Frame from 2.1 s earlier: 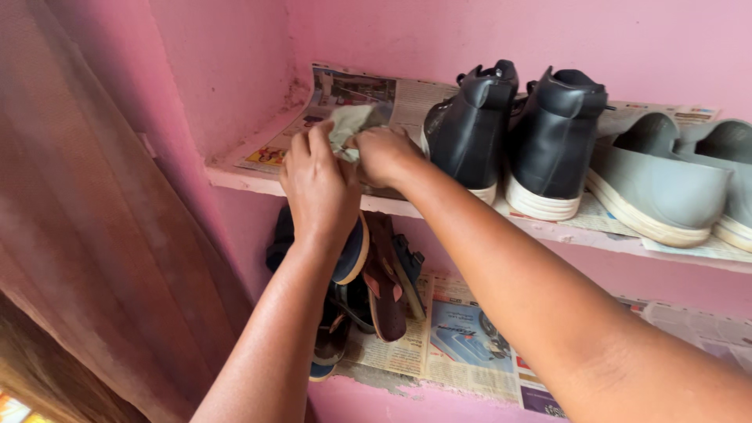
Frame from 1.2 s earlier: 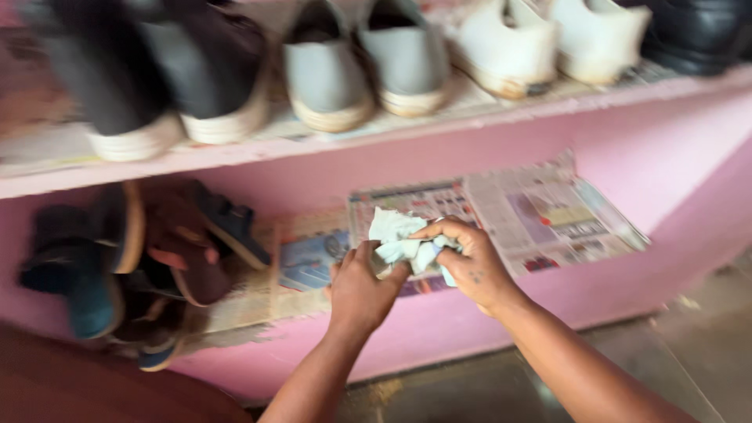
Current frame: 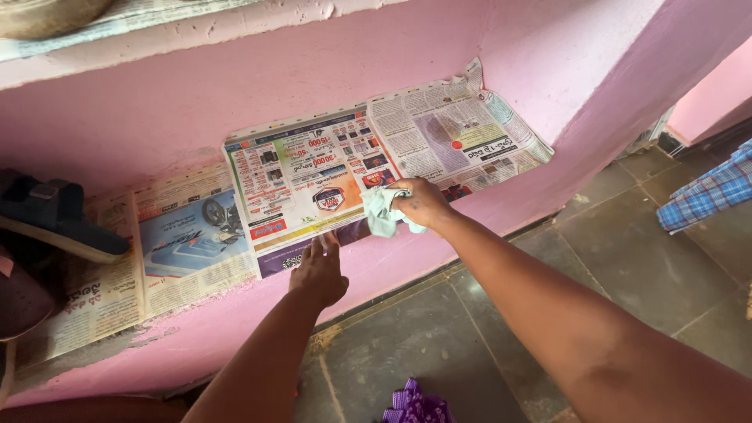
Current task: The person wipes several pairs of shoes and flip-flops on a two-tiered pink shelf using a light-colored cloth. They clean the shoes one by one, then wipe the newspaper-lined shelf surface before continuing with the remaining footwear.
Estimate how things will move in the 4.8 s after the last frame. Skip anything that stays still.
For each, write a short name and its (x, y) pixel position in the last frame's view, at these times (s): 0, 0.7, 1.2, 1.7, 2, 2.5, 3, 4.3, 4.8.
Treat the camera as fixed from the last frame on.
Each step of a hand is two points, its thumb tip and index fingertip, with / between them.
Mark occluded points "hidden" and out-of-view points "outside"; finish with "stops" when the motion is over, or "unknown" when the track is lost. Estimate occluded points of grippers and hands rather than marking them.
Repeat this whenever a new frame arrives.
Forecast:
pale green cloth: (385, 210) (427, 220) (500, 207) (497, 195) (490, 203) (461, 202) (390, 201) (297, 189) (370, 128)
left hand: (346, 279)/(328, 232) (408, 290)/(386, 247) (475, 279)/(452, 235) (470, 282)/(445, 237) (462, 282)/(441, 236) (428, 277)/(409, 233) (377, 268)/(354, 231) (378, 244)/(350, 237) (406, 235)/(341, 231)
right hand: (391, 206)/(390, 194) (437, 216)/(428, 203) (513, 203)/(499, 189) (510, 189)/(495, 177) (506, 194)/(491, 182) (471, 195)/(460, 181) (397, 196)/(394, 182) (324, 207)/(308, 198) (376, 155)/(367, 135)

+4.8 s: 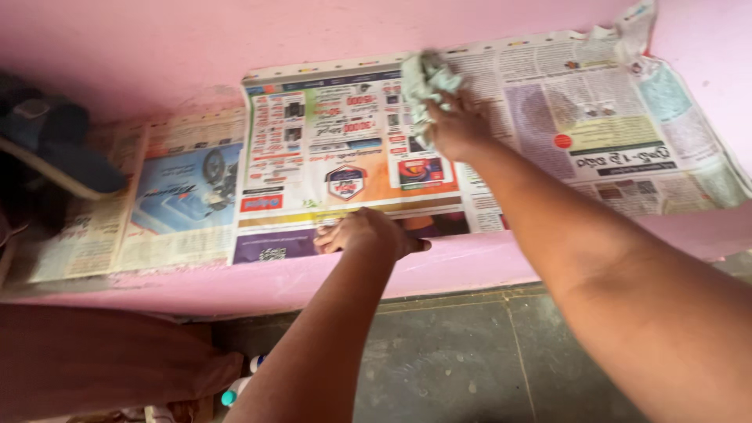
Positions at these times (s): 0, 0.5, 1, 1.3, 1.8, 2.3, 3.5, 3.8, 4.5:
pale green cloth: (428, 89) (600, 62) (601, 206) (562, 125) (387, 220) (567, 124) (347, 105) (327, 104) (156, 183)
left hand: (426, 250)/(348, 221) (427, 223)/(342, 214) (426, 227)/(334, 211) (417, 221)/(339, 210) (353, 232)/(341, 242) (334, 244)/(328, 234) (232, 248)/(210, 218) (206, 253)/(170, 237) (175, 267)/(159, 240)
right hand: (427, 129)/(424, 99) (580, 90)/(591, 67) (572, 241)/(573, 219) (567, 139)/(575, 129) (425, 248)/(406, 249) (544, 163)/(556, 132) (371, 137)/(351, 115) (317, 138)/(319, 115) (176, 210)/(154, 192)

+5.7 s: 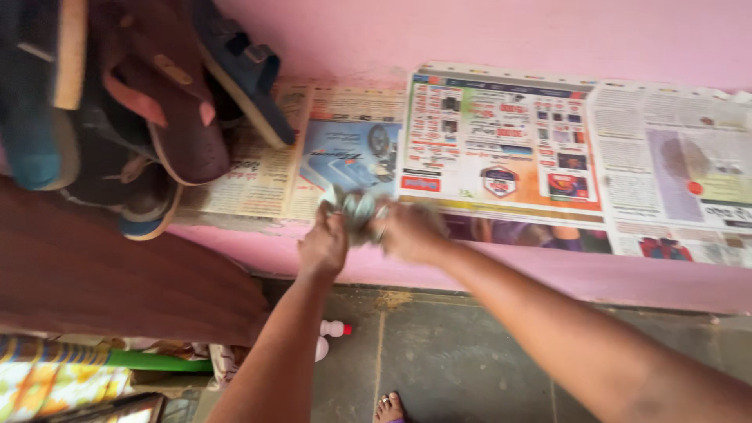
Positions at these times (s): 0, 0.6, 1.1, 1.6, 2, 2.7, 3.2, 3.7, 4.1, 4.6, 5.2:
pale green cloth: (358, 215) (497, 223) (650, 192) (694, 174) (615, 132) (654, 276) (576, 295) (577, 235) (440, 184) (346, 193) (242, 187)
left hand: (339, 215)/(322, 202) (474, 270)/(461, 223) (547, 270)/(544, 223) (560, 258)/(559, 222) (572, 262)/(563, 218) (571, 260)/(559, 220) (575, 220)/(538, 205) (543, 220)/(554, 217) (414, 191)/(425, 178) (310, 163)/(344, 161) (31, 169)/(57, 176)
right hand: (392, 242)/(374, 233) (512, 257)/(496, 232) (663, 222)/(669, 212) (705, 175)/(697, 181) (627, 174)/(591, 146) (678, 298)/(670, 279) (597, 304)/(579, 287) (592, 227)/(583, 210) (442, 230)/(444, 204) (364, 247)/(362, 224) (243, 185)/(247, 167)

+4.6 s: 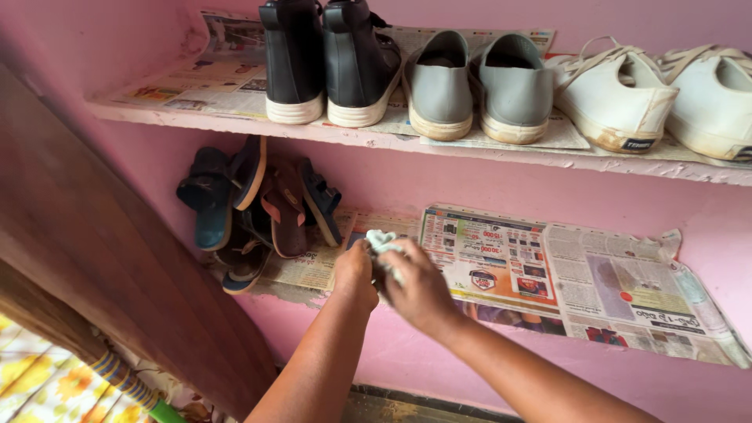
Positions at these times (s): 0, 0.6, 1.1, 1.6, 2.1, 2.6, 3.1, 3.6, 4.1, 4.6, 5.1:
pale green cloth: (383, 249) (327, 250) (303, 249) (329, 239) (333, 237) (365, 241) (507, 294) (541, 258) (591, 277) (696, 267) (688, 309)
teal slide sandal: (209, 197) (209, 197) (219, 203) (219, 198) (228, 219) (287, 234) (498, 237) (564, 240) (632, 288) (640, 329) (636, 316)
left hand: (364, 240)/(379, 242) (209, 236)/(217, 241) (205, 240)/(211, 245) (214, 232)/(220, 241) (218, 244)/(226, 246) (288, 267)/(284, 264) (495, 300)/(483, 260) (522, 265)/(546, 269) (565, 303)/(569, 308) (587, 323)/(588, 317) (565, 306)/(592, 329)
right hand: (389, 277)/(389, 264) (328, 248)/(331, 240) (305, 244)/(309, 238) (328, 233)/(333, 229) (334, 226)/(339, 223) (370, 225)/(366, 225) (498, 234)/(496, 233) (544, 300)/(547, 281) (602, 309)/(587, 289) (727, 261)/(716, 238) (690, 305)/(702, 301)

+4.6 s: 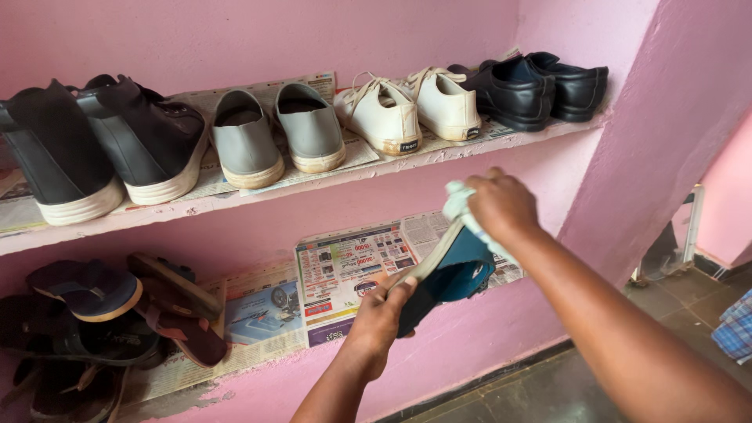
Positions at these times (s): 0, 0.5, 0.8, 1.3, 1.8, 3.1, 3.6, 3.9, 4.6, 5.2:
pale green cloth: (465, 209) (468, 239) (494, 236) (463, 275) (454, 261) (459, 282) (470, 326) (453, 346) (512, 321) (531, 301)
teal slide sandal: (444, 268) (438, 260) (447, 250) (472, 246) (462, 245) (434, 268) (449, 267) (450, 258) (452, 240) (498, 244)
left hand: (410, 281)/(416, 276) (393, 275)/(419, 283) (394, 272)/(420, 278) (429, 274)/(451, 272) (423, 265)/(443, 267) (399, 274)/(424, 281) (424, 282)/(437, 285) (415, 275)/(429, 277) (459, 253)/(450, 258) (488, 251)/(462, 261)
right hand: (477, 198)/(468, 185) (467, 236)/(472, 231) (487, 236)/(492, 224) (467, 274)/(469, 244) (458, 270)/(463, 259) (461, 273)/(465, 248) (461, 267)/(466, 257) (450, 290)/(447, 276) (490, 258)/(486, 277) (520, 266)/(516, 274)

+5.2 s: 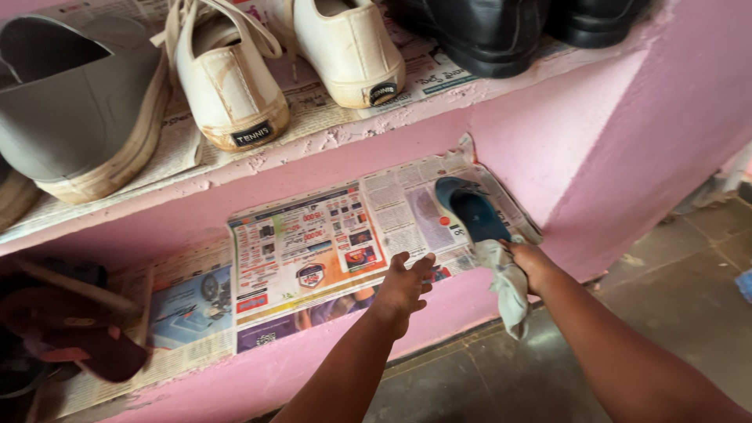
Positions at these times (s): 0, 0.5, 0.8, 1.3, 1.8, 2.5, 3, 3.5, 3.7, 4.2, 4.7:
pale green cloth: (506, 286) (500, 268) (513, 279) (387, 279) (267, 295) (271, 301) (274, 296) (258, 295) (305, 296) (373, 272) (396, 280)
teal slide sandal: (78, 286) (78, 286) (78, 286) (78, 286) (78, 286) (103, 288) (130, 286) (276, 255) (306, 270) (343, 302) (373, 338)
left hand: (431, 256)/(407, 256) (410, 257)/(389, 258) (396, 257)/(379, 261) (231, 270)/(236, 269) (153, 287)/(126, 267) (150, 285)/(144, 277) (140, 310)/(118, 298) (267, 313)/(272, 294) (296, 328)/(296, 293) (329, 341)/(337, 294) (352, 309)/(369, 307)
right hand: (499, 241)/(493, 250) (500, 232)/(498, 236) (507, 238)/(512, 244) (371, 237)/(369, 245) (245, 252)/(255, 256) (257, 254)/(260, 260) (261, 242)/(259, 258) (274, 307)/(268, 279) (320, 310)/(312, 283) (379, 249)/(386, 252) (404, 263)/(401, 249)

